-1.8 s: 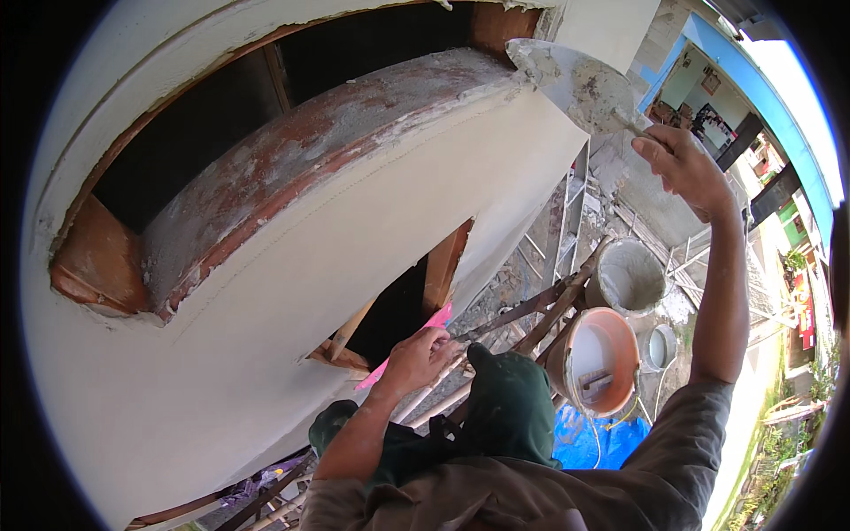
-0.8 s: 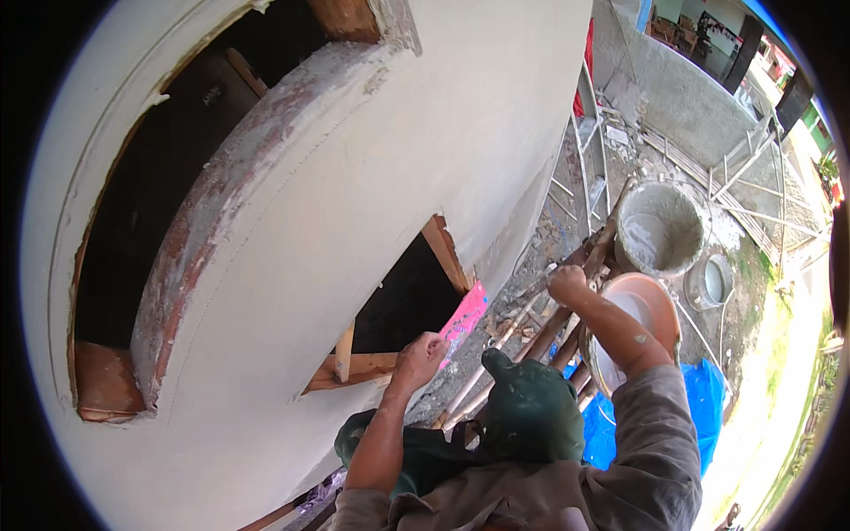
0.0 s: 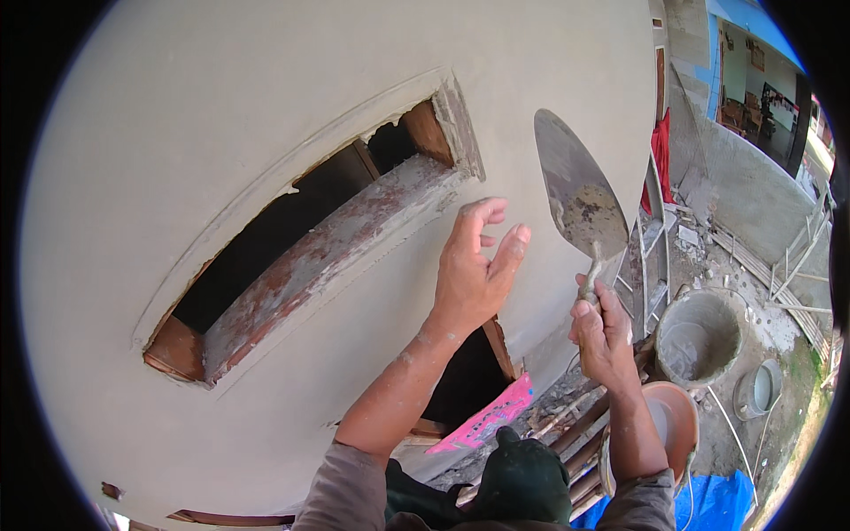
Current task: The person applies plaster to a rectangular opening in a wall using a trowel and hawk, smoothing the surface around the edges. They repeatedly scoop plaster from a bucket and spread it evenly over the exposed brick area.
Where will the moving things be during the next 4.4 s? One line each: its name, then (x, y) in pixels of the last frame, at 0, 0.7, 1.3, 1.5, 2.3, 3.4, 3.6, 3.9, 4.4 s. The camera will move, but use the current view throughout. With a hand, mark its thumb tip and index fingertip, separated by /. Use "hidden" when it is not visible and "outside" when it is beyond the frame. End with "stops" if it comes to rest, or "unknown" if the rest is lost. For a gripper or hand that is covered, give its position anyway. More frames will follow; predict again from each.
metal trowel with wooden handle: (588, 212) (540, 145) (540, 147) (566, 142) (550, 136) (553, 136) (555, 141) (557, 159) (558, 190)
left hand: (523, 243)/(503, 214) (584, 161)/(486, 87) (590, 161)/(479, 94) (610, 176)/(508, 96) (594, 168)/(493, 96) (599, 166)/(493, 100) (600, 173)/(494, 110) (598, 190)/(499, 126) (595, 217)/(504, 157)
right hand: (576, 308)/(576, 291) (553, 244)/(562, 230) (566, 245)/(578, 228) (574, 245)/(585, 231) (564, 238)/(577, 224) (574, 236)/(589, 219) (575, 244)/(590, 227) (576, 257)/(591, 239) (577, 282)/(592, 263)

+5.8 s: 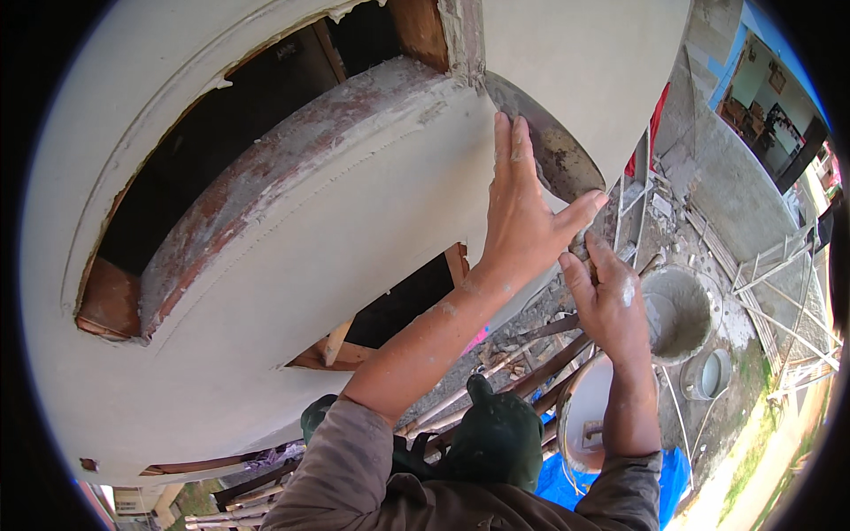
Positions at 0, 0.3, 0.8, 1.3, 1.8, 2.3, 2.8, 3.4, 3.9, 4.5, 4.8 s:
metal trowel with wooden handle: (563, 162) (561, 171) (550, 189) (513, 191) (542, 194) (550, 220) (578, 197) (557, 182) (530, 198) (554, 190) (542, 199)
right hand: (566, 263)/(583, 241) (567, 274)/(584, 252) (583, 278)/(588, 268) (561, 284)/(571, 263) (588, 269)/(590, 269) (596, 296)/(598, 297) (635, 283)/(644, 263) (634, 237)/(641, 219) (609, 263)/(620, 254) (626, 249)/(638, 235) (617, 262)/(628, 248)

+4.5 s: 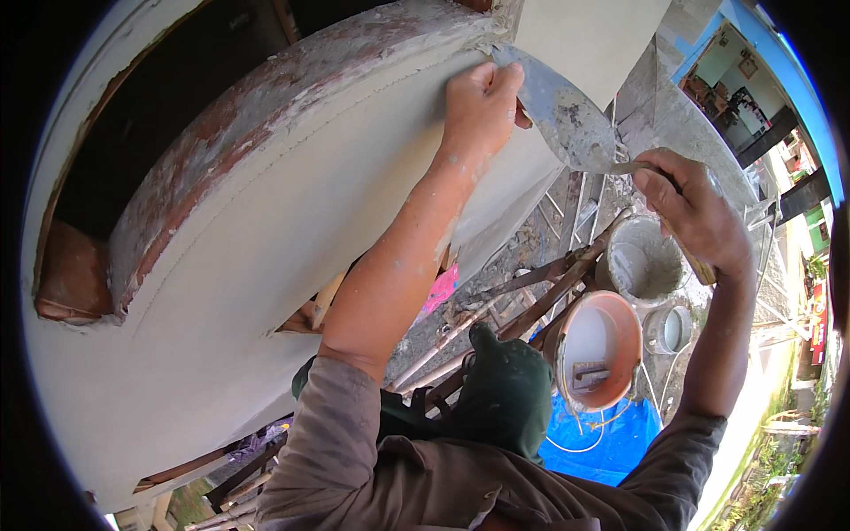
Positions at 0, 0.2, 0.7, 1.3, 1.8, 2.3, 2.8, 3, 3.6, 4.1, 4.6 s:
metal trowel with wooden handle: (571, 122) (564, 129) (530, 140) (482, 172) (442, 216) (605, 47) (568, 30) (553, 36) (480, 37) (427, 39) (320, 72)
left hand: (515, 62)/(514, 97) (503, 67)/(504, 101) (461, 78)/(469, 117) (401, 109)/(414, 147) (351, 180)/(370, 206) outside (477, 30)/(455, 23) (460, 35)/(431, 31) (361, 70)/(320, 70) (297, 108)/(246, 119) (203, 183)/(170, 196)
right hand: (639, 175)/(640, 168) (636, 184)/(636, 177) (614, 206)/(614, 182) (584, 240)/(588, 209) (563, 300)/(570, 258) (657, 109)/(672, 102) (646, 57)/(626, 45) (632, 54)/(640, 43) (597, 42)/(618, 28) (577, 38)/(574, 17) (514, 27)/(515, 5)

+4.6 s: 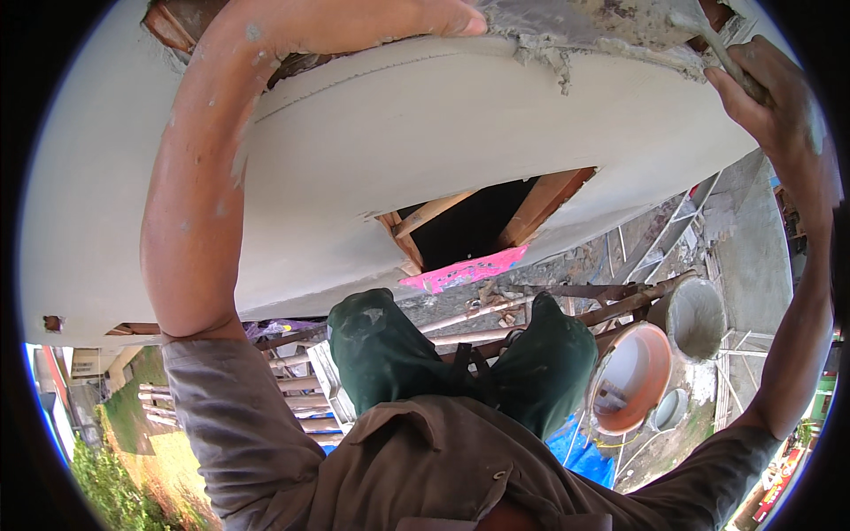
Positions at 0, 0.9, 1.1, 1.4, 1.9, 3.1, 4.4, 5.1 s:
metal trowel with wooden handle: (618, 23) (517, 79) (521, 204) (610, 129) (603, 46) (617, 45) (518, 237) (666, 190)
left hand: (476, 21)/(420, 10) (308, 152)/(284, 134) (409, 234)/(394, 227) (457, 261)/(441, 249) (508, 57)/(552, 104) (576, 299)/(569, 276) (422, 312)/(424, 300) (449, 272)/(443, 260)
right hand: (726, 84)/(732, 71) (669, 168)/(695, 147) (591, 242)/(610, 230) (664, 203)/(681, 198) (691, 129)/(709, 121) (719, 134)/(742, 125) (530, 303)/(546, 299) (644, 252)/(631, 243)

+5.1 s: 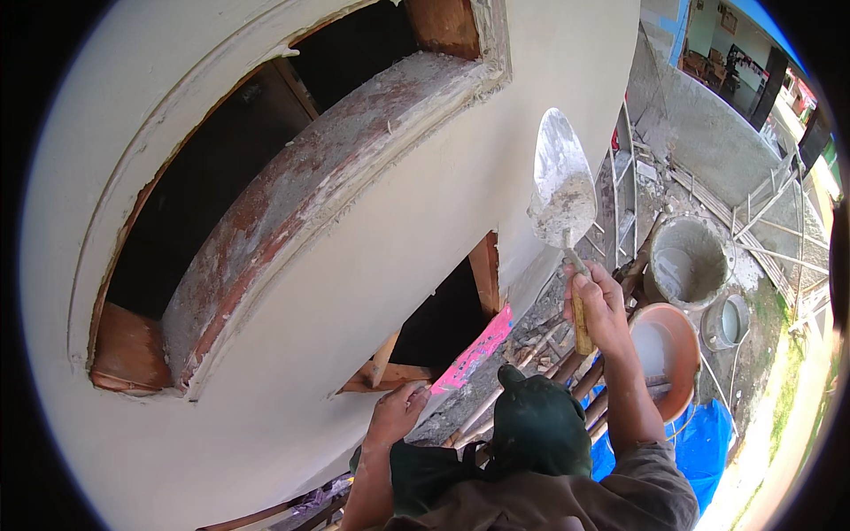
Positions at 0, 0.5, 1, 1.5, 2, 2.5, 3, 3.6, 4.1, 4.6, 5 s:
metal trowel with wooden handle: (563, 199) (509, 198) (589, 236) (628, 295) (532, 312) (532, 318) (526, 325) (490, 359) (493, 346) (478, 374) (478, 379)
wooden float with yellow sponge: (657, 388) (657, 388) (657, 388) (657, 388) (647, 380) (715, 348) (702, 346) (499, 128) (523, 114) (509, 274) (482, 254)
left hand: (428, 394)/(421, 384) (441, 376)/(436, 365) (529, 372)/(518, 330) (574, 352)/(571, 332) (496, 375)/(485, 359) (490, 383)/(480, 365) (487, 385)/(476, 368) (479, 397)/(466, 380) (467, 407)/(454, 392) (454, 426)/(439, 414) (450, 426)/(439, 417)
right hand: (578, 276)/(565, 272) (531, 271)/(526, 268) (566, 317)/(567, 306) (647, 352)/(641, 340) (644, 379)/(657, 374) (711, 332)/(707, 327) (706, 334)/(715, 334) (499, 148)/(522, 141) (524, 113)/(540, 117) (528, 258)/(506, 266) (502, 241)/(479, 242)

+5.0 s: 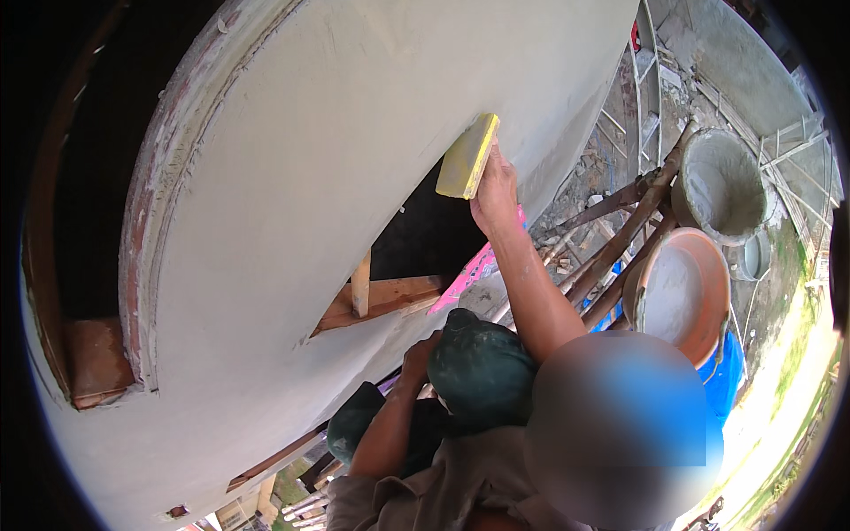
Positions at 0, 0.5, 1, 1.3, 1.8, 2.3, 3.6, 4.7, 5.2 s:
metal trowel with wooden handle: (481, 297) (493, 286) (495, 281) (492, 275) (493, 272) (485, 273) (498, 257) (575, 236) (721, 266)
wooden float with yellow sponge: (467, 157) outside outside (420, 56) outside (148, 238) (147, 431) (675, 297) hidden
left hand: (450, 352)/(440, 341) (458, 345)/(447, 335) (467, 343)/(452, 328) (467, 339)/(451, 323) (464, 339)/(451, 320) (464, 331)/(453, 313) (467, 321)/(460, 308) (517, 294)/(510, 275) (653, 314)/(655, 281)
right hand: (494, 139)/(467, 141) (504, 15)/(522, 5) outside (460, 51)/(488, 47) outside (330, 147)/(346, 106) (224, 348)/(210, 336) (659, 297)/(663, 293) (697, 276)/(688, 275)

